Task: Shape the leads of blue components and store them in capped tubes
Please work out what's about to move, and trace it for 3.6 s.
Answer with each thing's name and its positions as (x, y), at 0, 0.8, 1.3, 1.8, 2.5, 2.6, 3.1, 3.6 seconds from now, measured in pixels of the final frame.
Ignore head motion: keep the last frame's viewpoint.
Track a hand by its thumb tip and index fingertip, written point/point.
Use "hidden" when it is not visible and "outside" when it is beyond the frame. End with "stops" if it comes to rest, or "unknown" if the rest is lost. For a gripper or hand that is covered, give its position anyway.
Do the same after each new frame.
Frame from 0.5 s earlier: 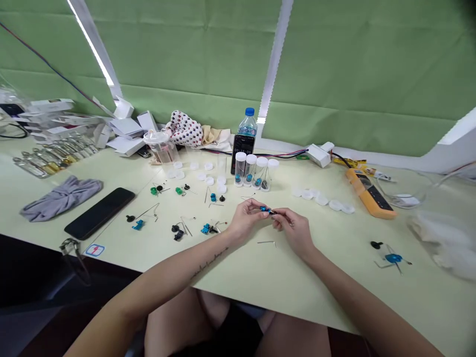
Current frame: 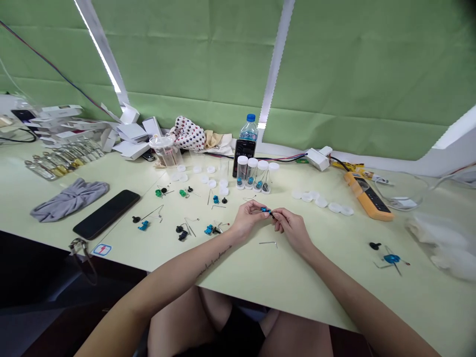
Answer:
blue component with black end piece: (267, 211) (267, 219) (265, 217) (264, 216) (264, 216) (264, 217) (262, 217) (258, 219)
left hand: (268, 215)/(265, 210) (271, 226)/(264, 216) (270, 225)/(263, 215) (268, 222)/(262, 212) (267, 222)/(260, 211) (266, 221)/(260, 211) (266, 222)/(260, 213) (259, 225)/(254, 215)
right hand: (276, 213)/(271, 216) (272, 229)/(273, 222) (271, 228)/(270, 220) (271, 225)/(268, 219) (272, 224)/(268, 220) (272, 224)/(268, 218) (266, 227)/(264, 217) (273, 221)/(264, 218)

